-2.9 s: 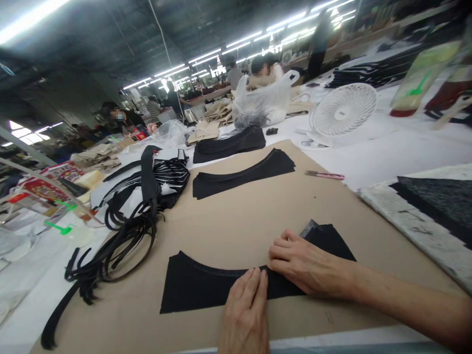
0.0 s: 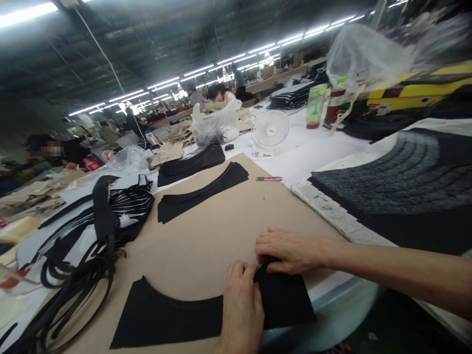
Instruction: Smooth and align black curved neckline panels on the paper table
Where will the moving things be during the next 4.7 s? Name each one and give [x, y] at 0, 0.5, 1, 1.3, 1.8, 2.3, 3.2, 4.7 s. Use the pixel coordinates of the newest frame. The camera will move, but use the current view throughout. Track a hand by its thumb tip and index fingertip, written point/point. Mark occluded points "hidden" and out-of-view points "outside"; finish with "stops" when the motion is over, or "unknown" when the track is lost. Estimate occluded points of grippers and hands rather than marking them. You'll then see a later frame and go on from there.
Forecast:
black curved neckline panel: [218, 320] [222, 321] [215, 322] [223, 318] [227, 312] stops
left hand: [249, 286]/[264, 271] [252, 295]/[262, 270] [252, 285]/[259, 264] [259, 281]/[269, 262] [259, 279]/[271, 257] [261, 275]/[270, 261] [260, 280]/[274, 257] [266, 285]/[275, 256]
right hand: [271, 272]/[264, 266] [273, 266]/[271, 270] [278, 264]/[271, 269] [276, 261]/[274, 263] [281, 255]/[274, 261] [280, 254]/[275, 260] [287, 248]/[274, 254] [297, 251]/[275, 253]

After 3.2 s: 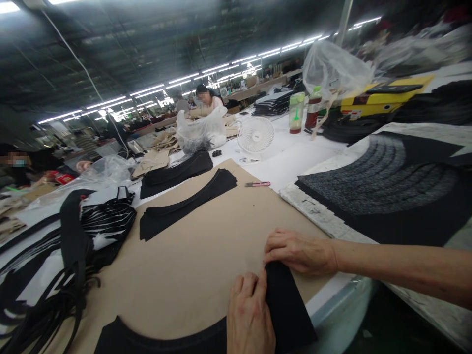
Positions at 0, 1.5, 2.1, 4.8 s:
black curved neckline panel: [218, 339] [218, 341] [211, 352] [213, 348]
left hand: [253, 298]/[266, 269] [261, 301]/[268, 268] [251, 301]/[261, 284] outside/[193, 338]
right hand: [279, 258]/[266, 266] [289, 261]/[267, 265] [282, 279]/[261, 280] unknown

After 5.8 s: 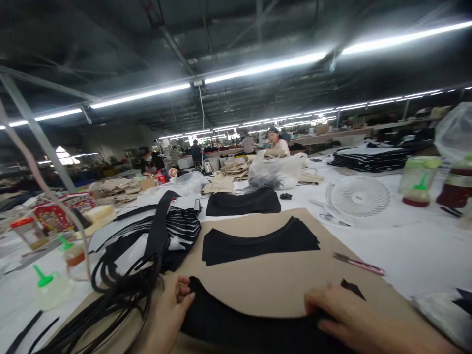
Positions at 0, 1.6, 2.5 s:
black curved neckline panel: [258, 334] [260, 242] [260, 242]

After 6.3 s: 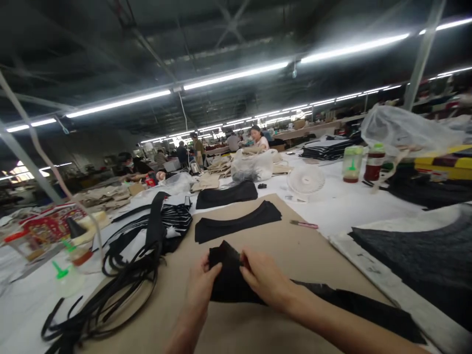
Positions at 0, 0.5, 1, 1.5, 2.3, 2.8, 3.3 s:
black curved neckline panel: [310, 298] [227, 312] [226, 315] [226, 310] [253, 324] [250, 319] [248, 321]
left hand: [224, 262]/[221, 253] [171, 298]/[168, 291] [171, 303]/[163, 292] [176, 298]/[165, 288] [239, 324]/[243, 307] [266, 322]/[273, 314] [278, 315]/[287, 298]
right hand: [246, 267]/[241, 264] [291, 302]/[278, 275] [329, 306]/[291, 284] [299, 282]/[288, 289] [309, 280]/[315, 287] [311, 285]/[305, 282] [290, 287]/[284, 288]

